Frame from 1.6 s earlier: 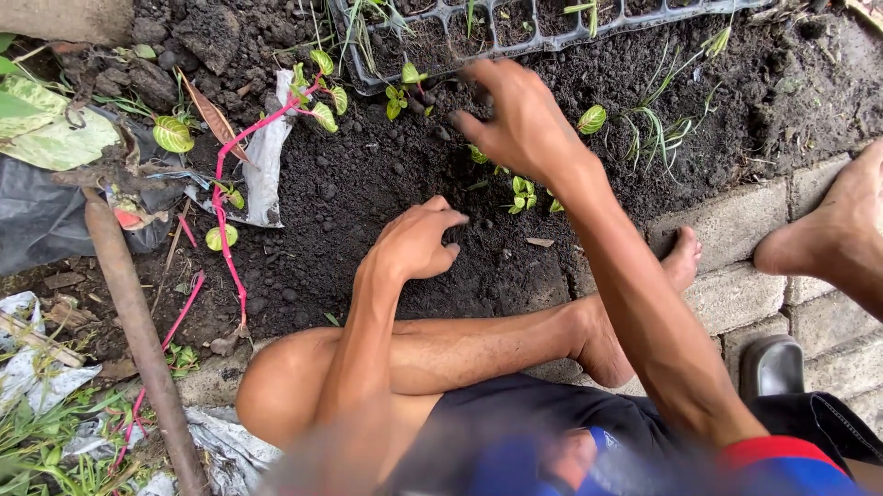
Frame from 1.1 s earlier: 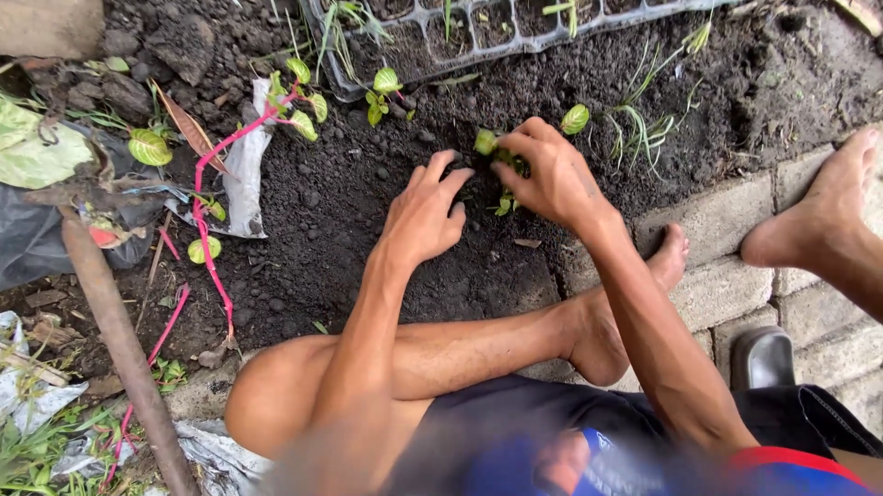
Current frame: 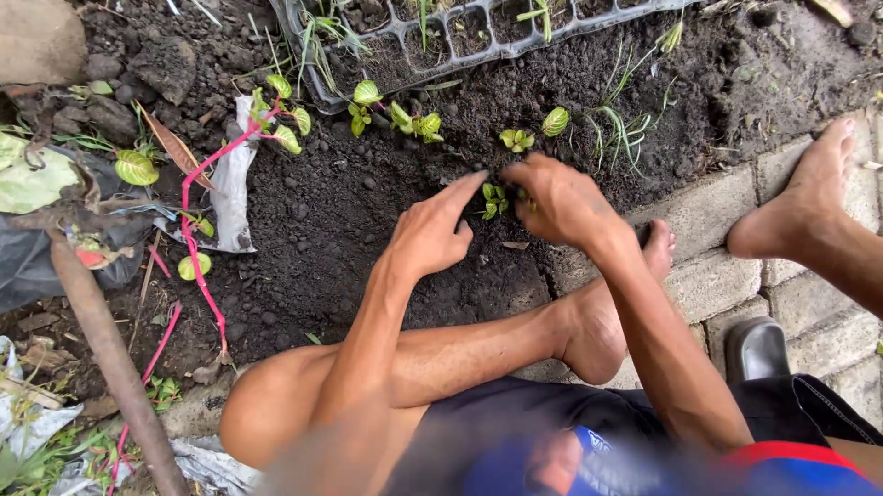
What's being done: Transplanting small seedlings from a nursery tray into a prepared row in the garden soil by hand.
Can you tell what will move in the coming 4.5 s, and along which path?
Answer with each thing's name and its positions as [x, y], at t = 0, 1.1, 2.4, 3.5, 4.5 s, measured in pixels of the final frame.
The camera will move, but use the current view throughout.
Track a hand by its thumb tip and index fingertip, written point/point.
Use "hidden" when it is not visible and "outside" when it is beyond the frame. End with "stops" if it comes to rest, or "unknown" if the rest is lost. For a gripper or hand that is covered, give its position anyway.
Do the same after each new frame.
small yellow-green seedling: [516, 139] [516, 139] [516, 139] [500, 147] [493, 56]
small multi-leaf green seedling: [494, 200] [442, 94] stops
tiny green seedling: [528, 203] [528, 203] [506, 185] [452, 55] [452, 55]
left hand: [458, 223]/[480, 174] [457, 223]/[461, 194] [497, 239]/[502, 214] [490, 175]/[491, 163] [531, 223]/[527, 200]
right hand: [518, 200]/[505, 173] [535, 165]/[531, 133] [515, 198]/[508, 175] [503, 160]/[499, 152] [540, 197]/[540, 168]

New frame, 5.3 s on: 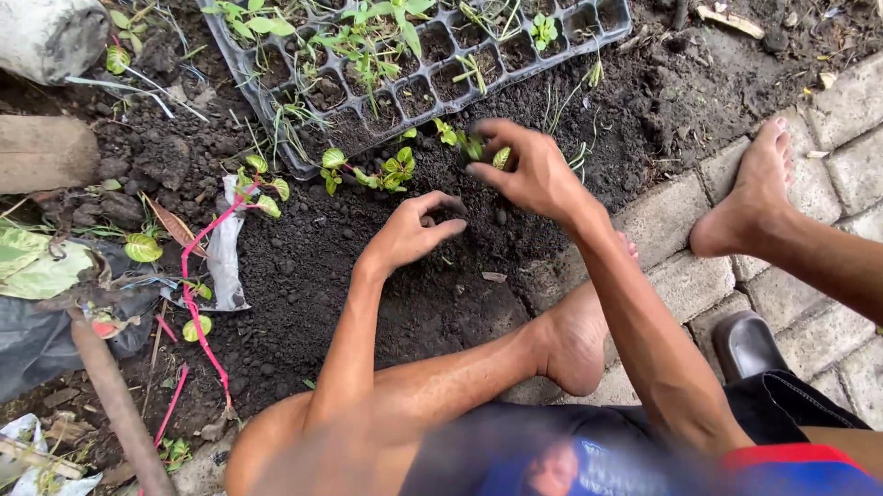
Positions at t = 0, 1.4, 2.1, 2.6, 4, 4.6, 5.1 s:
round-leaf variegated seedling: [502, 157] [490, 172] [407, 189] stops
thin grass-like seedling tuft: [575, 160] [575, 160] [579, 167] [573, 158] [562, 140] [567, 133] [541, 137]
left hand: [458, 226]/[460, 208] [483, 207]/[478, 206] [527, 239]/[521, 226] [540, 241]/[533, 220] [513, 185]/[499, 158] [519, 175]/[509, 176] [496, 145]/[487, 123]
right hand: [479, 172]/[472, 141] [492, 190]/[500, 192] [542, 207]/[544, 204] [542, 198]/[537, 193] [520, 160]/[512, 156] [536, 158]/[541, 143] [529, 161]/[533, 149]

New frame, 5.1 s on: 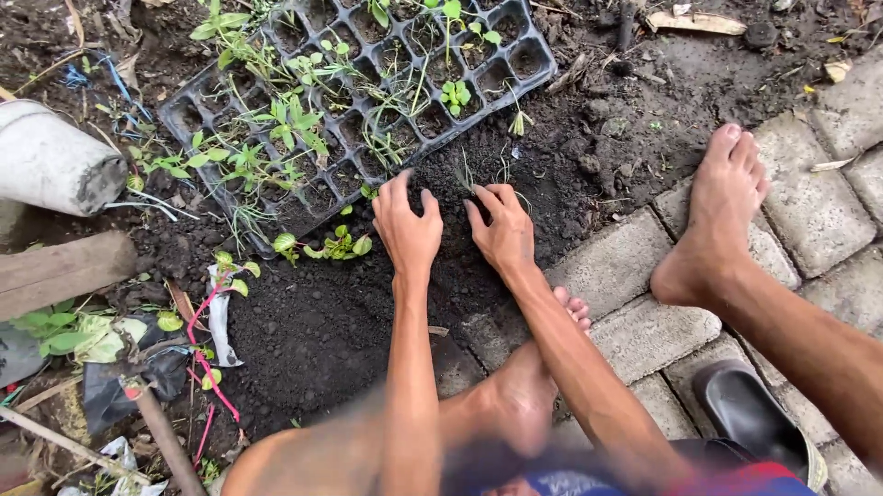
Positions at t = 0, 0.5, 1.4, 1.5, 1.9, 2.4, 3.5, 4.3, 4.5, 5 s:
thin grass-like seedling tuft: [476, 179] [453, 186] [485, 192] [499, 184] [489, 197] [481, 235] [406, 147] stops
left hand: [429, 196]/[419, 176] [476, 229]/[462, 191] [458, 229]/[457, 201] [479, 230]/[479, 192] [497, 234]/[489, 203] [447, 300]/[449, 279] [517, 240]/[520, 206] [399, 330]/[389, 311] [358, 351]/[350, 329] [353, 349]/[341, 321]
right hand: [469, 204]/[474, 191] [466, 205]/[466, 195] [490, 214]/[499, 207] [502, 215]/[511, 195] [493, 218]/[498, 205] [489, 234]/[495, 238] [505, 202]/[502, 169] [516, 200]/[525, 167] [498, 208]/[513, 173] [407, 304]/[439, 282]

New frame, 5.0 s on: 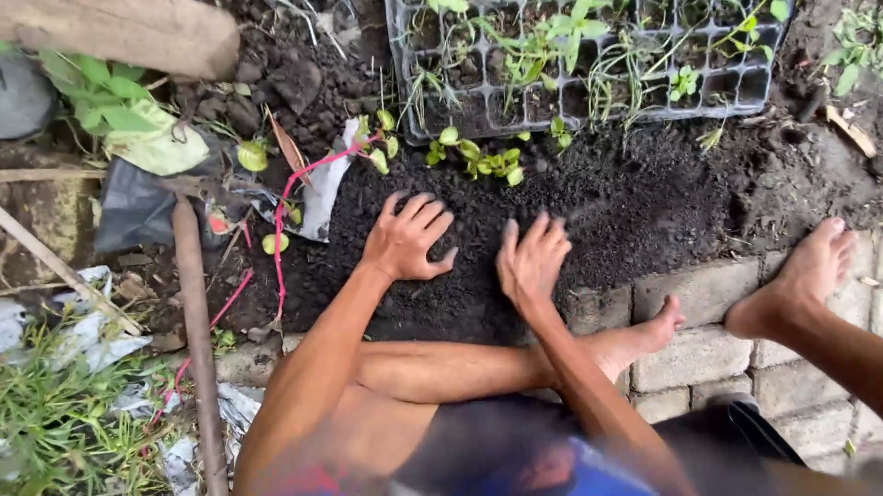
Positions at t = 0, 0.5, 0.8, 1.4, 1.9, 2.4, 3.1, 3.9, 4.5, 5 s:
thin grass-like seedling tuft: [621, 76] [621, 76] [621, 76] [621, 76] [621, 76] [621, 76] [621, 76] [621, 76] [621, 76] [682, 95]
left hand: [457, 252]/[450, 217] [457, 231]/[464, 190] [456, 229]/[469, 192] [461, 228]/[466, 193] [459, 225]/[470, 191] [462, 217]/[478, 194] [463, 221]/[467, 207] [452, 238]/[451, 212] [471, 212]/[461, 187] [551, 160]/[539, 171]
right hand: [507, 227]/[539, 217] [461, 238]/[479, 208] [463, 235]/[475, 210] [561, 168]/[598, 162] [469, 223]/[477, 195] [467, 220]/[465, 197] [469, 220]/[459, 212] [602, 233]/[609, 223] [645, 119]/[661, 110] [663, 138]/[662, 125]

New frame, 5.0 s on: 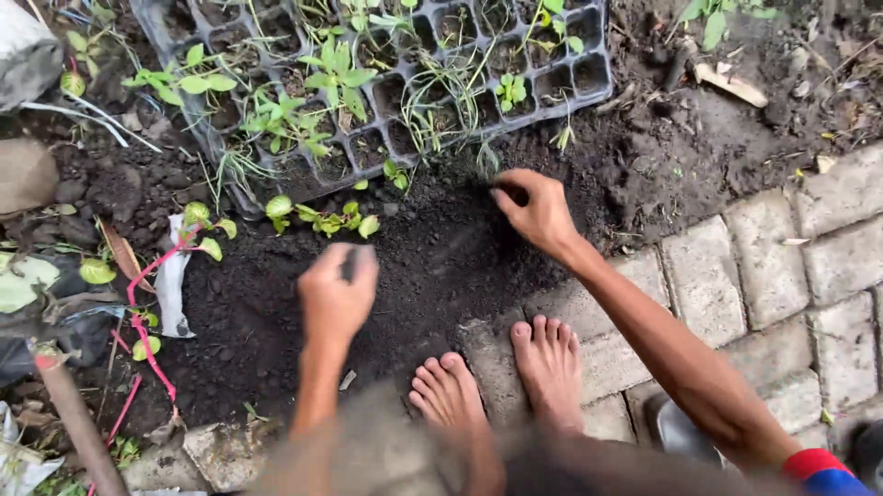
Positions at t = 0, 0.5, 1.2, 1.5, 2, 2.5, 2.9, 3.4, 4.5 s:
thin grass-like seedling tuft: [486, 158] [493, 171] [502, 169] [506, 170] [514, 172] stops
slender grass-like seedling: [455, 99] [455, 99] [455, 99] [455, 99] [445, 128] [502, 240] [509, 252] [501, 264] [501, 264]
long-bladed grass-like seedling: [425, 117] [425, 117] [425, 117] [425, 117] [425, 117] [425, 117] [425, 117] [415, 121] [450, 188]
left hand: [367, 245]/[362, 254] [488, 234]/[465, 192] [476, 238]/[463, 210] [349, 290]/[298, 268] [297, 290]/[282, 285] [506, 267]/[492, 218] [508, 241]/[510, 217] [360, 295]/[310, 278] [466, 240]/[447, 195]
right hand: [497, 188]/[493, 176] [514, 201]/[504, 189] [517, 205]/[514, 170] [468, 174]/[472, 164] [472, 145]/[469, 141] [509, 227]/[509, 215] [524, 238]/[510, 224] [418, 158]/[423, 157] [479, 220]/[469, 206]

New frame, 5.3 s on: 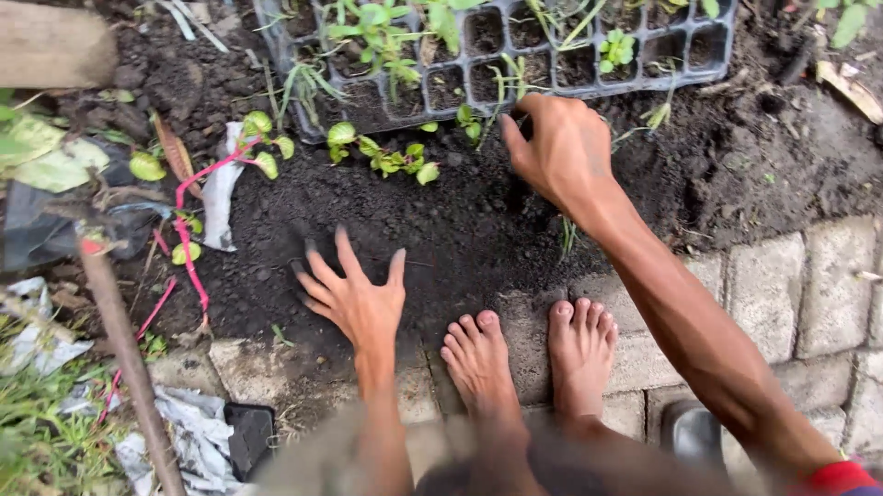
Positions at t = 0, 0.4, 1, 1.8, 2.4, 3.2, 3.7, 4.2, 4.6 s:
small yellow-green seedling: [469, 123] [469, 123] [469, 123] [469, 123] [469, 123] [498, 176] [504, 172] [506, 178] [531, 182]
long-bladed grass-like seedling: hidden hidden [534, 219] [544, 248] [514, 242] stops
left hand: [408, 250]/[348, 225] [381, 226]/[352, 210] [518, 252]/[493, 223] [530, 239]/[535, 214] [399, 245]/[350, 204] [480, 221]/[467, 201] [512, 212]/[489, 175] [511, 212]/[491, 189] [400, 255]/[330, 233]
right hand: [516, 117]/[524, 115] [486, 123]/[496, 117] [536, 228]/[530, 211] [541, 242]/[542, 237] [488, 164]/[491, 146] [517, 199]/[512, 185] [527, 196]/[522, 181] [529, 200]/[520, 186] [461, 173]/[448, 166]

